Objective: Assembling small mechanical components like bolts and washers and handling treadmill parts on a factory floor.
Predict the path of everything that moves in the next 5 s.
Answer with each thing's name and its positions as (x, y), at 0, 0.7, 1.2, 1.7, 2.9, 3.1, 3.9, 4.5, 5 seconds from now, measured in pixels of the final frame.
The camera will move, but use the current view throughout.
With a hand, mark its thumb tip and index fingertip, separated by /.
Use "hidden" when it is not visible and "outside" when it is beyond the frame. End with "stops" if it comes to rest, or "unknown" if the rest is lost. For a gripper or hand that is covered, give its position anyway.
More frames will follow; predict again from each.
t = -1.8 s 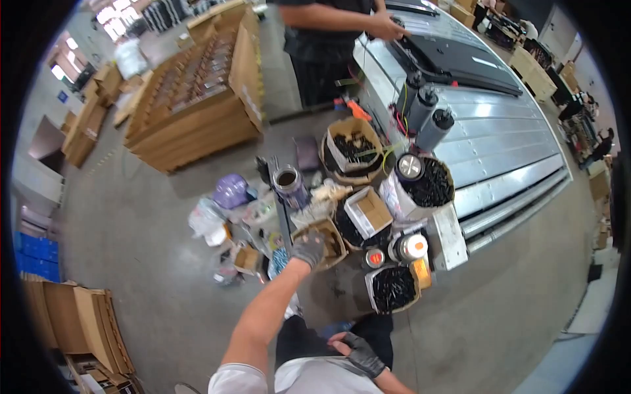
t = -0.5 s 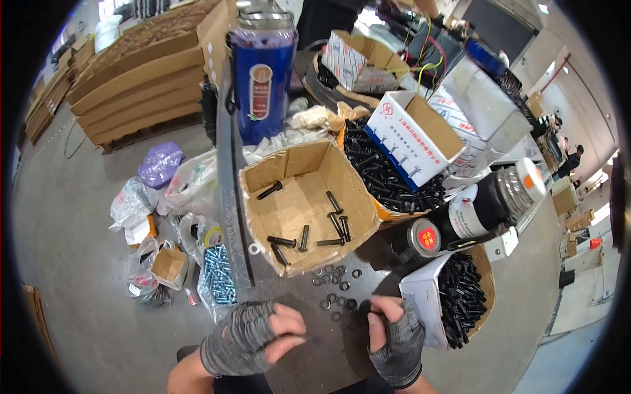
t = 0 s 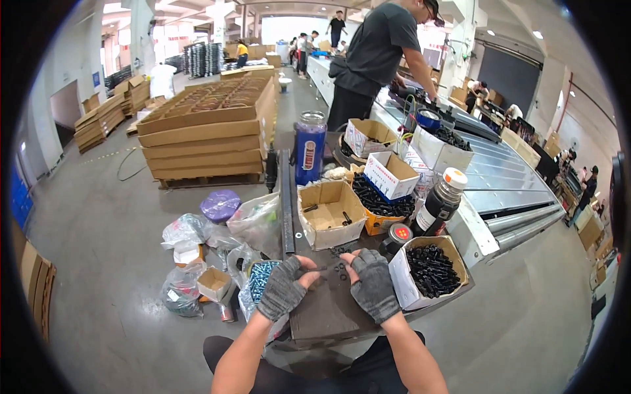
bunch of black bolts: (314, 270) (309, 255) (303, 270) (302, 263) (316, 286) (300, 282) (310, 282) (291, 270) (296, 268)
left hand: (318, 275)/(313, 267) (309, 260)/(304, 256) (297, 273)/(295, 265) (297, 265)/(297, 259) (301, 288)/(301, 282) (292, 280)/(295, 269) (300, 282)/(302, 273) (288, 274)/(293, 268) (289, 271)/(295, 265)
right hand: (349, 269)/(347, 258) (335, 268)/(335, 260) (336, 269)/(338, 264) (318, 264)/(316, 265) (297, 273)/(294, 274) (319, 256)/(319, 250) (320, 275)/(320, 271) (297, 279)/(295, 272) (350, 276)/(346, 265)

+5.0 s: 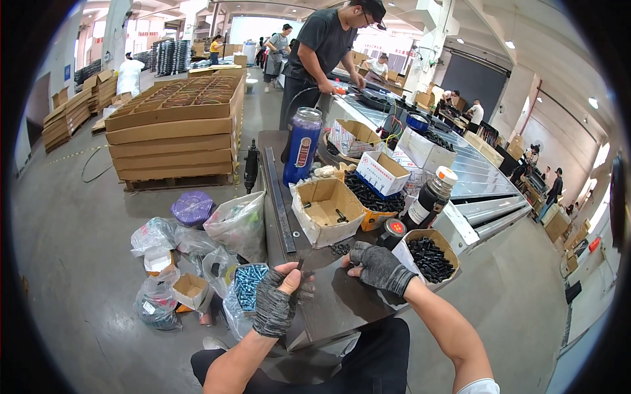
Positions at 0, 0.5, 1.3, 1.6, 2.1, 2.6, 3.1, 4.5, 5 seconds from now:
bunch of black bolts: (301, 268) (317, 284) (298, 272) (305, 283) (446, 257) (440, 269) hidden hidden hidden
left hand: (296, 272)/(298, 265) (307, 280)/(306, 272) (295, 280)/(290, 268) (304, 291)/(299, 277) (327, 300)/(327, 283) (327, 298)/(330, 287) (330, 300)/(332, 291) (317, 219)/(315, 208) (327, 225)/(327, 214)
right hand: (352, 272)/(346, 261) (322, 263)/(321, 259) (308, 273)/(304, 264) (317, 283)/(314, 273) (448, 265)/(446, 256) (443, 278)/(441, 271) (443, 291)/(432, 278) (340, 278)/(332, 260) (335, 278)/(330, 256)

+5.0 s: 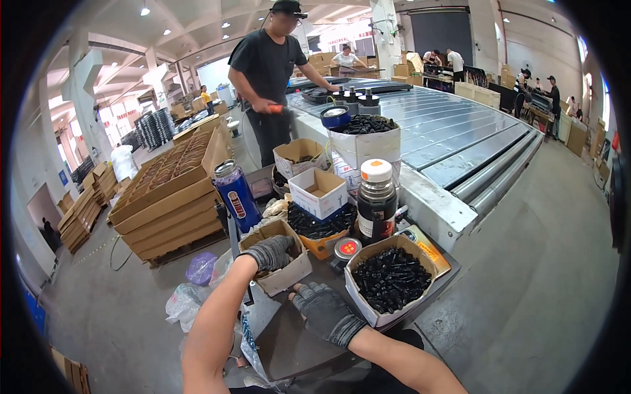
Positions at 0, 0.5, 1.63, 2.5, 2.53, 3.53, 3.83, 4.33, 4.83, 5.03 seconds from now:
bunch of black bolts: hidden hidden (278, 245) (301, 355) (301, 356) (281, 335) (278, 329) (273, 325) stops
left hand: (290, 261)/(292, 249) (284, 267)/(287, 263) (276, 255)/(273, 246) (295, 356)/(289, 346) (294, 357)/(289, 346) (279, 342)/(276, 331) (275, 334)/(273, 323) (270, 329)/(268, 320) stops
right hand: (304, 314)/(292, 295) (304, 312)/(295, 302) (306, 299)/(305, 292) (303, 349)/(302, 339) (305, 350)/(302, 338) (325, 326)/(325, 311) (334, 324)/(325, 314) (318, 307)/(313, 295) (312, 305)/(315, 299) (297, 308)/(301, 304)

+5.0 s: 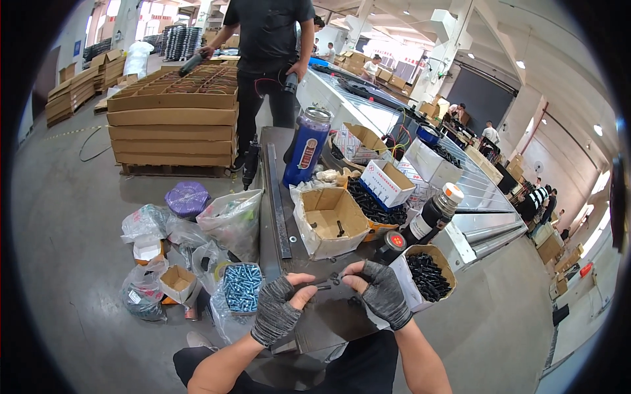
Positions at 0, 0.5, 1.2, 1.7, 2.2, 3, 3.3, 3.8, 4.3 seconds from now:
bunch of black bolts: (318, 286) (310, 275) (308, 272) (306, 275) (310, 280) (319, 282) (319, 282) (314, 279) (310, 272)
black washer: (335, 276) (323, 279) hidden hidden hidden hidden hidden hidden hidden
left hand: (313, 290)/(311, 280) (304, 280)/(301, 272) (299, 279)/(302, 271) (296, 276)/(299, 268) (298, 282)/(303, 275) (309, 286)/(309, 276) (310, 285)/(309, 276) (305, 281)/(306, 273) (299, 277)/(302, 268)
right hand: (346, 279)/(346, 276) (329, 275)/(327, 269) (318, 264)/(312, 266) (355, 294)/(354, 283) (370, 302)/(368, 296) (332, 279)/(333, 272) (332, 282)/(328, 274) (328, 284)/(316, 275) (326, 274)/(326, 265)

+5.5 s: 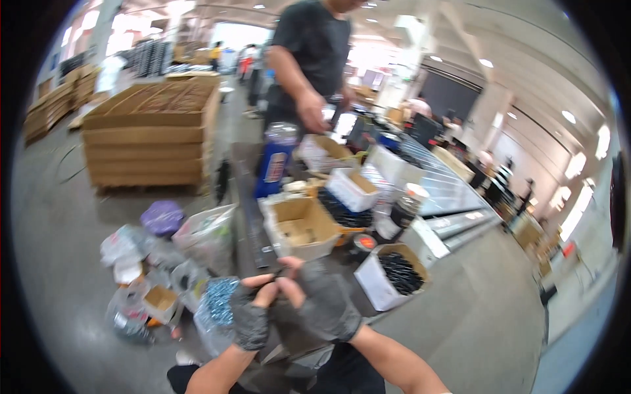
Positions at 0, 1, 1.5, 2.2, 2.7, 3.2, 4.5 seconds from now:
bunch of black bolts: (276, 279) (426, 278) (414, 290) (419, 279) (412, 285) hidden hidden
left hand: (274, 285)/(271, 277) (308, 313)/(315, 304) (308, 314)/(315, 307) (305, 316)/(311, 309) (310, 304)/(312, 296) (312, 308)/(314, 300) (309, 286)/(315, 270)
right hand: (288, 282)/(288, 260) (428, 281)/(427, 273) (420, 297)/(415, 285) (425, 285)/(419, 275) (416, 291)/(411, 284) (420, 284)/(419, 279) (340, 306)/(342, 284)

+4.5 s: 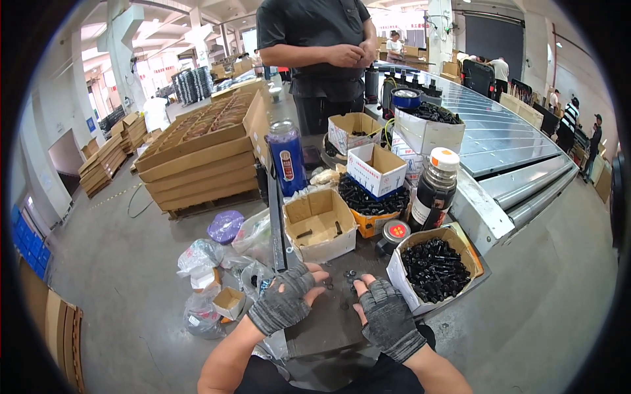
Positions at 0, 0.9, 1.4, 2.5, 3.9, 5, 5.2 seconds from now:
black bolt: (305, 233) hidden hidden (325, 288) (310, 295) (300, 273) (299, 272)
left hand: (319, 288)/(324, 272) (320, 244)/(325, 242) (318, 240)/(323, 236) (323, 293)/(322, 284) (303, 307)/(302, 299) (296, 285)/(294, 280) (291, 283)/(292, 279)
right hand: (359, 308)/(358, 284) (367, 293)/(357, 275) (365, 291)/(357, 276) (344, 298)/(341, 286) (342, 296)/(344, 284) (313, 286)/(314, 281) (304, 289)/(304, 285)

